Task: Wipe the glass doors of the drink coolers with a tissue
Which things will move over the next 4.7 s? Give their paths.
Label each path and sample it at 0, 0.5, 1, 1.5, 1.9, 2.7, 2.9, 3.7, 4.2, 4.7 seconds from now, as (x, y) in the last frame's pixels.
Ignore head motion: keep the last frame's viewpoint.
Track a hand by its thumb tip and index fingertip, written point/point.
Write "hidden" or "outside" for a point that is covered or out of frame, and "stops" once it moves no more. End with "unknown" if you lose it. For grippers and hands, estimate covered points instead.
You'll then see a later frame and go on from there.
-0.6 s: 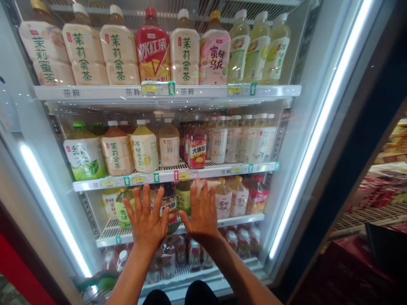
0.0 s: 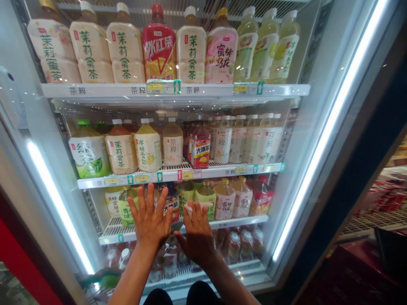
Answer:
white tissue: (196, 208) (197, 195) (201, 189) (210, 178) (211, 186) (208, 207) (209, 177) (192, 195) (192, 185) (190, 191)
right hand: (173, 226)/(181, 202) (176, 218)/(184, 195) (178, 213)/(187, 190) (185, 203)/(198, 182) (187, 209)/(200, 188) (188, 220)/(200, 201) (187, 203)/(200, 182) (176, 219)/(181, 199) (171, 213)/(180, 188) (170, 215)/(178, 191)

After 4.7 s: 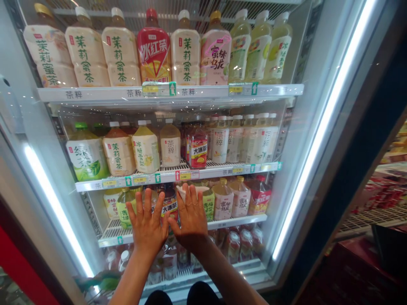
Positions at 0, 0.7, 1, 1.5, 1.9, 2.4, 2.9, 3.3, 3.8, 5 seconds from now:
white tissue: (188, 191) (188, 187) (185, 202) (191, 191) (191, 193) (196, 185) (196, 184) (188, 179) (187, 190) (186, 179)
right hand: (168, 216)/(176, 192) (170, 213)/(175, 189) (170, 218)/(173, 197) (174, 212)/(179, 191) (175, 210)/(182, 191) (179, 208)/(185, 189) (178, 208)/(185, 187) (174, 206)/(181, 185) (173, 213)/(175, 191) (172, 208)/(176, 186)

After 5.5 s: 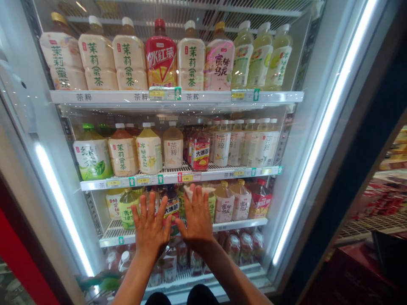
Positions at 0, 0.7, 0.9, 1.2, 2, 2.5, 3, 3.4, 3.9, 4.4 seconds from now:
white tissue: (196, 191) (246, 186) (277, 181) (280, 184) (281, 184) (251, 208) (269, 188) (268, 189) (266, 185) (200, 198)
left hand: (170, 213)/(165, 198) (211, 213)/(224, 195) (227, 209)/(244, 192) (243, 206)/(262, 189) (240, 207)/(255, 190) (242, 207)/(255, 190) (240, 207)/(254, 190) (241, 208)/(255, 190) (235, 211)/(250, 194) (187, 212)/(198, 192)
right hand: (176, 216)/(185, 192) (228, 204)/(241, 187) (246, 199)/(265, 184) (254, 201)/(273, 185) (252, 203)/(273, 188) (238, 218)/(248, 200) (245, 208)/(262, 191) (244, 208)/(262, 192) (244, 206)/(262, 191) (197, 221)/(194, 200)

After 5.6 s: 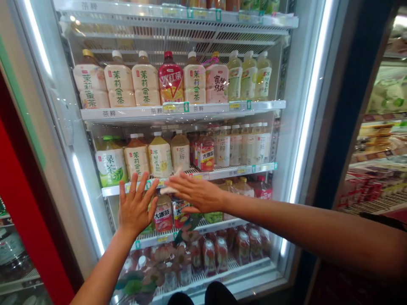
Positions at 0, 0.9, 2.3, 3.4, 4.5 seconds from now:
white tissue: (171, 183) (172, 196) (222, 185) (223, 181) (221, 218)
left hand: (157, 197)/(158, 180) (156, 197)/(158, 180) (199, 209)/(204, 191) (197, 210)/(204, 197) (197, 212)/(203, 198)
right hand: (181, 206)/(168, 183) (184, 212)/(168, 195) (208, 203)/(219, 184) (206, 205)/(217, 187) (208, 227)/(216, 209)

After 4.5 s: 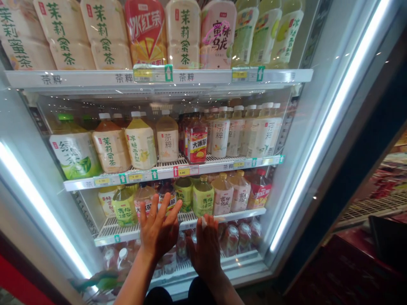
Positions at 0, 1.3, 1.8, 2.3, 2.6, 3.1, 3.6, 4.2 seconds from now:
white tissue: (204, 222) (205, 207) (202, 212) (197, 221) (219, 193) (219, 193) (207, 187) (200, 193)
right hand: (189, 230)/(198, 213) (189, 225)/(202, 206) (186, 226)/(198, 209) (185, 234)/(192, 216) (198, 212)/(209, 197) (196, 212)/(207, 196) (204, 209)/(198, 195) (184, 216)/(192, 199)

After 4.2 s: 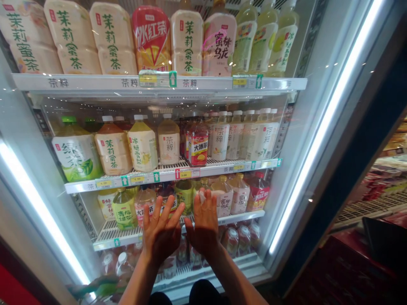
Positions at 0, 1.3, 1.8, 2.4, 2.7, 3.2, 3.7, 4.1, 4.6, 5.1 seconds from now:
white tissue: (203, 196) (205, 205) (202, 209) (204, 197) (201, 227) (200, 234) (201, 227) (204, 205) (206, 200) (208, 202)
right hand: (187, 219)/(196, 202) (187, 223)/(198, 206) (186, 229)/(195, 212) (186, 220)/(197, 202) (188, 240)/(197, 225) (190, 248)/(195, 233) (189, 240)/(195, 225) (187, 225)/(199, 208) (187, 221)/(199, 205) (190, 221)/(202, 206)

